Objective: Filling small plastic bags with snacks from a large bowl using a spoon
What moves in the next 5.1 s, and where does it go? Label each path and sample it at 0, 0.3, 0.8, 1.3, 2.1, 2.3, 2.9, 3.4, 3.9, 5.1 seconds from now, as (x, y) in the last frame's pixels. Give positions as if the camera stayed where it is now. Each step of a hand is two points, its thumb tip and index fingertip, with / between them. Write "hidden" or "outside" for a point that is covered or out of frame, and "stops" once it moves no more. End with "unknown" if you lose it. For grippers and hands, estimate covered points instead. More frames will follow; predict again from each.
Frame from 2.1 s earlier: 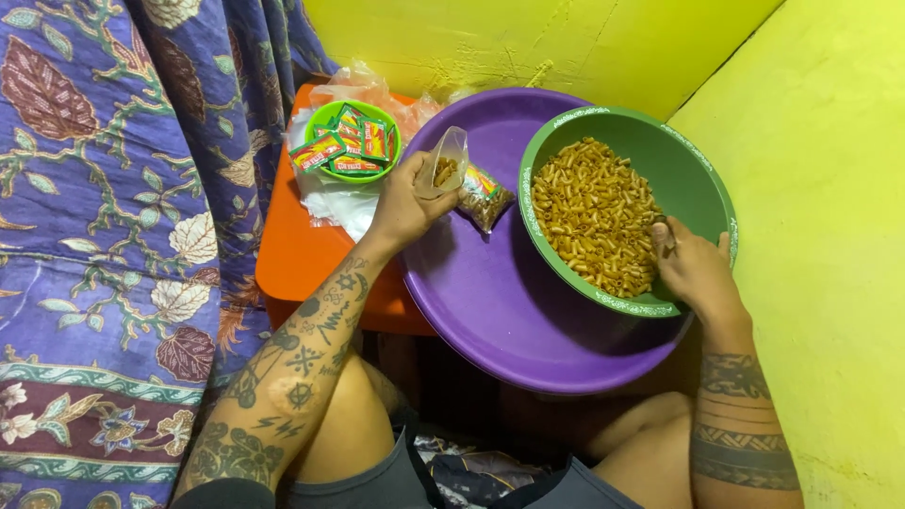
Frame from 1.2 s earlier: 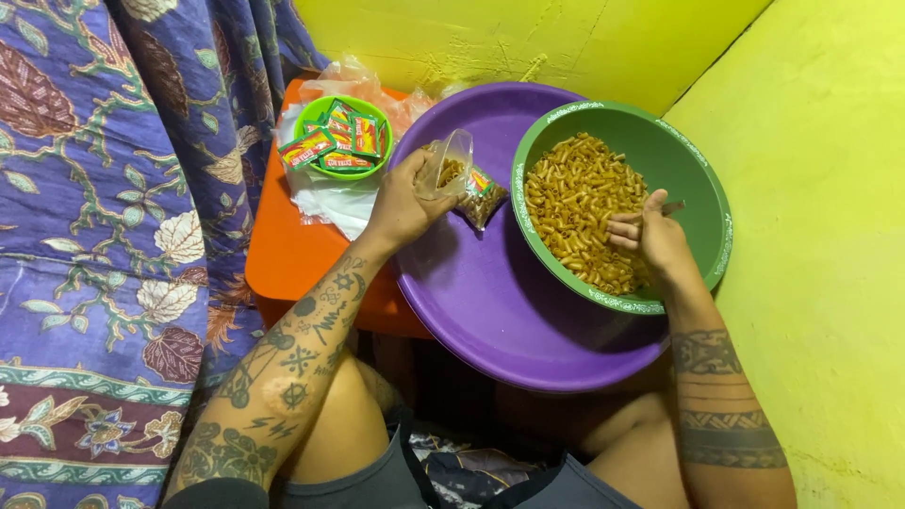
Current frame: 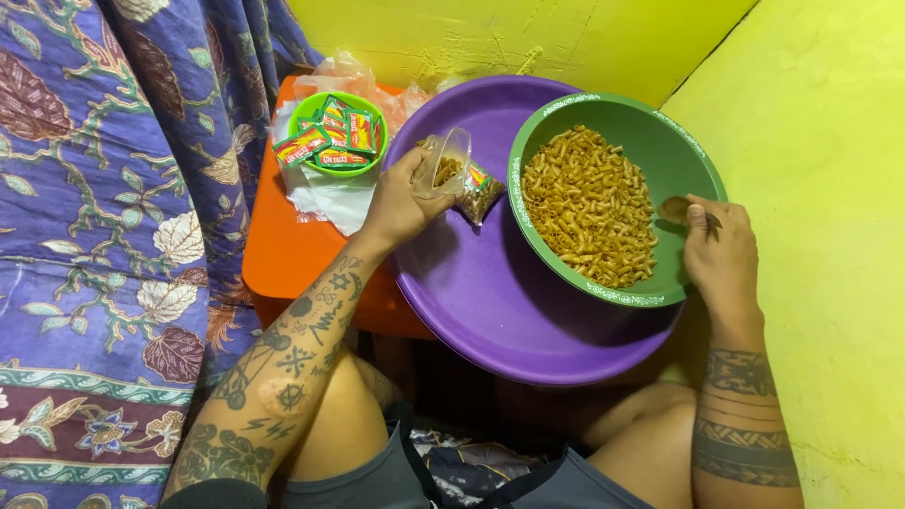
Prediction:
small clear plastic bag partly filled with snacks: (445, 165) (449, 170) (454, 169) (451, 171) (493, 203) (491, 201) (493, 205) (516, 222) (535, 255) (513, 280)
metal spoon: (690, 213) (671, 230) (648, 223) (675, 211) (713, 211) (712, 209) (660, 221) (678, 218) (671, 230) (545, 283)
left hand: (454, 198)/(442, 172) (460, 202)/(447, 172) (464, 199)/(447, 171) (462, 199)/(447, 171) (499, 238)/(493, 207) (499, 235)/(499, 207) (507, 237)/(500, 207) (531, 265)/(523, 228) (536, 295)/(524, 264) (526, 322)/(528, 268)
right hand: (697, 209)/(689, 205) (668, 225)/(661, 237) (625, 229)/(632, 253) (676, 204)/(653, 209) (714, 196)/(689, 203) (717, 195)/(690, 201) (665, 211)/(644, 218) (686, 206)/(659, 215) (677, 217)/(645, 227) (528, 278)/(522, 272)

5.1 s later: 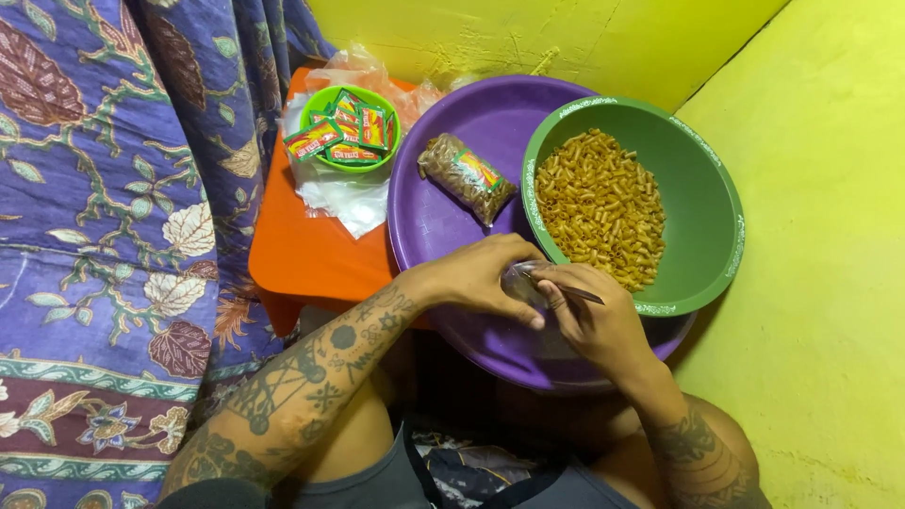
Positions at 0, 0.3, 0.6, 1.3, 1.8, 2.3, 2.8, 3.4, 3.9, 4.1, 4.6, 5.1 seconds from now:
metal spoon: (557, 287) (557, 287) (570, 284) (569, 294) (571, 305) (574, 315) (577, 325) (561, 310) (558, 312) (581, 310) stops
left hand: (536, 326)/(538, 270) (541, 296)/(531, 278) (529, 282)/(530, 274) (525, 265)/(532, 255) (538, 273)/(533, 234) (505, 325)/(523, 269) (508, 318)/(514, 280) (506, 320)/(513, 284) (509, 323)/(521, 274) stops
right hand: (540, 282)/(533, 275) (542, 285)/(533, 279) (549, 276)/(544, 274) (543, 285)/(533, 277) (544, 277)/(537, 270) (546, 275)/(536, 273) (539, 308)/(528, 294) (541, 305)/(528, 288) (540, 308)/(525, 283) (555, 305)/(540, 281) (549, 304)/(536, 286) (552, 296)/(536, 283)

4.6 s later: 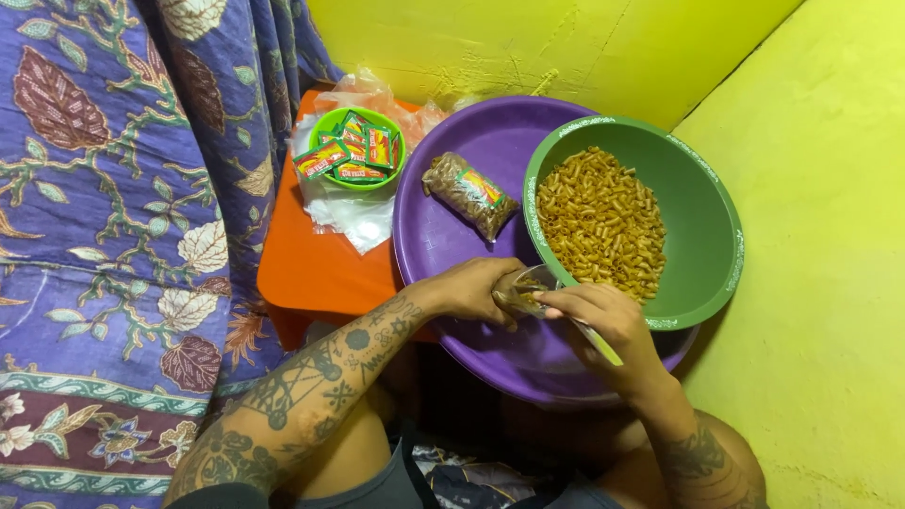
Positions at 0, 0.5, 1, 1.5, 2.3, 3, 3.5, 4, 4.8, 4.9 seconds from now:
small clear plastic bag partly filled with snacks: (522, 291) (521, 291) (520, 290) (522, 288) (479, 214) (474, 206) (499, 222) (507, 216) stops
metal spoon: (573, 320) (576, 317) (559, 318) (566, 317) (712, 254) (686, 174) (623, 155) (608, 226) (559, 211) (559, 234)
left hand: (513, 334)/(522, 285) (513, 332)/(524, 282) (512, 332)/(520, 285) (511, 328)/(519, 286) (497, 264)/(494, 212) (490, 255)/(487, 206) (517, 267)/(518, 225) (508, 269)/(518, 230) (514, 248)/(521, 214) (511, 246)/(518, 215)
right hand: (549, 314)/(535, 297) (551, 307)/(535, 294) (545, 311)/(526, 299) (542, 304)/(527, 297) (701, 237)/(695, 226) (703, 159)/(685, 164) (608, 149)/(590, 168) (585, 231)/(592, 259) (544, 217)/(547, 231) (549, 245)/(552, 254)

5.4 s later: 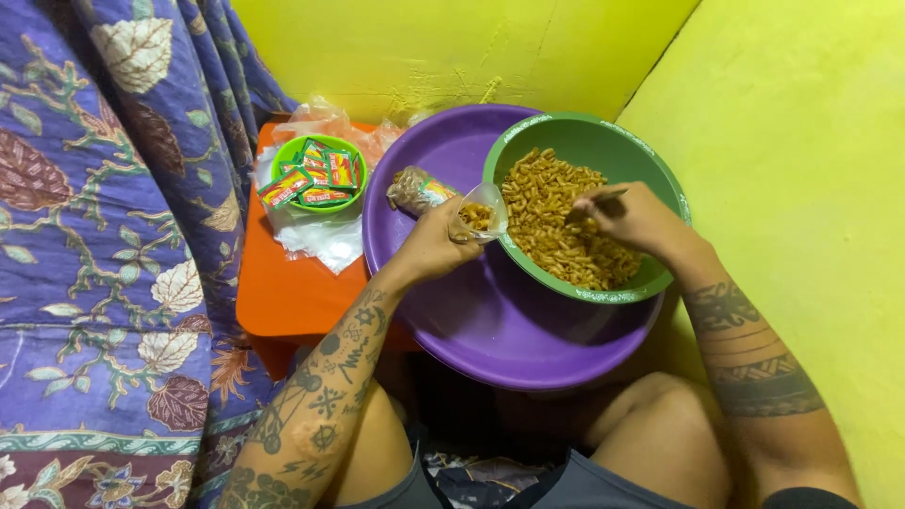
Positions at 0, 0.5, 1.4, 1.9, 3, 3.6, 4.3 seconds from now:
small clear plastic bag partly filled with snacks: (478, 216) (467, 231) (489, 265) (494, 279) (486, 281) (489, 280) (492, 288)
metal spoon: (597, 202) (606, 211) (614, 207) (534, 265) hidden (513, 309) (523, 289)
left hand: (479, 255)/(479, 228) (484, 273)/(484, 232) (494, 311)/(501, 278) (497, 319)/(499, 280) (496, 312)/(495, 277) (494, 310)/(494, 277) (488, 279)/(499, 260)
right hand: (578, 205)/(572, 211) (590, 210)/(593, 236) (600, 200)/(590, 217) (513, 267)/(511, 270) (498, 300)/(483, 292) (496, 302)/(482, 293) (502, 285)/(502, 281)

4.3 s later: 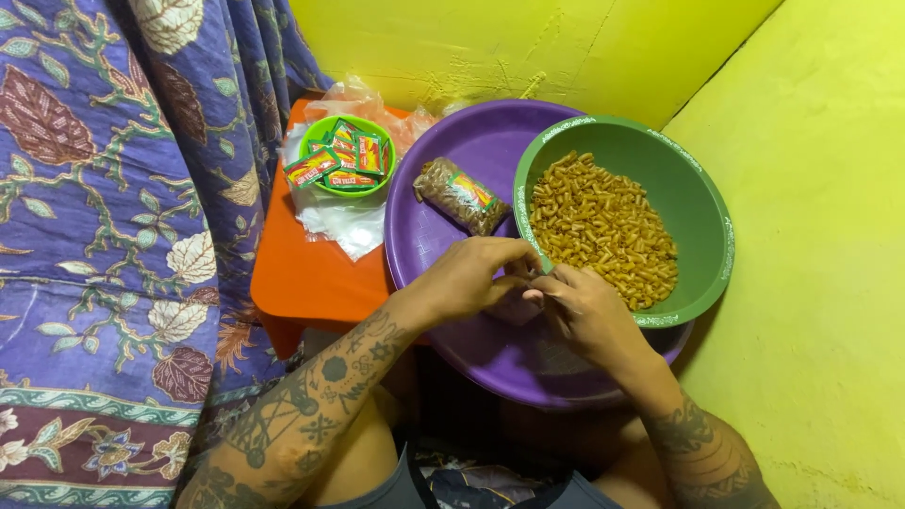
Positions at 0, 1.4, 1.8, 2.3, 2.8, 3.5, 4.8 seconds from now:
small clear plastic bag partly filled with snacks: (520, 297) (514, 294) (517, 299) (514, 277) stops
metal spoon: (553, 303) (553, 315) (540, 317) (565, 297) (539, 311) (565, 294) (571, 304)
left hand: (517, 287)/(531, 270) (504, 337)/(513, 280) (511, 339)/(522, 290) (501, 314)/(515, 262) (510, 317)/(522, 269) (494, 325)/(509, 261) (519, 325)/(532, 279)
right hand: (530, 295)/(531, 290) (539, 304)/(516, 285) (523, 300)/(506, 291) (544, 288)/(533, 277) (529, 297)/(511, 289) (545, 285)/(535, 278) (545, 291)/(529, 281)

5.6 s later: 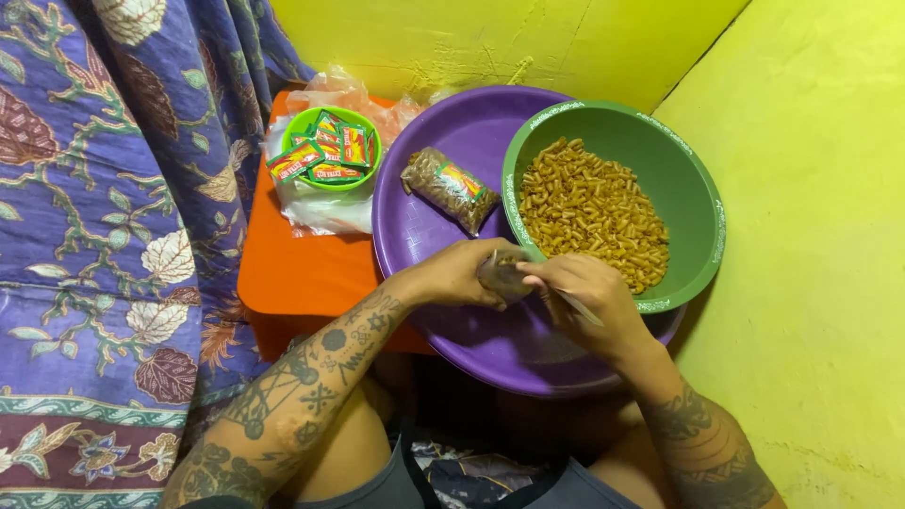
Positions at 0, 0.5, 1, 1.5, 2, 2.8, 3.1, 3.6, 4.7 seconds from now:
metal spoon: (560, 293) (553, 297) (564, 286) (562, 295) (659, 215) (646, 234) (633, 225) (707, 200) (626, 221)
left hand: (504, 312)/(523, 254) (513, 305)/(521, 272) (508, 314)/(518, 267) (506, 315)/(513, 273) (504, 307)/(514, 270) (505, 310)/(515, 269) (511, 311)/(521, 267) (502, 316)/(515, 262) (505, 320)/(513, 269)
right hand: (532, 274)/(518, 267) (532, 284)/(513, 274) (536, 272)/(523, 262) (531, 276)/(519, 267) (640, 201)/(636, 211) (624, 248)/(636, 257) (608, 245)/(613, 259) (681, 191)/(668, 193) (603, 234)/(598, 234)

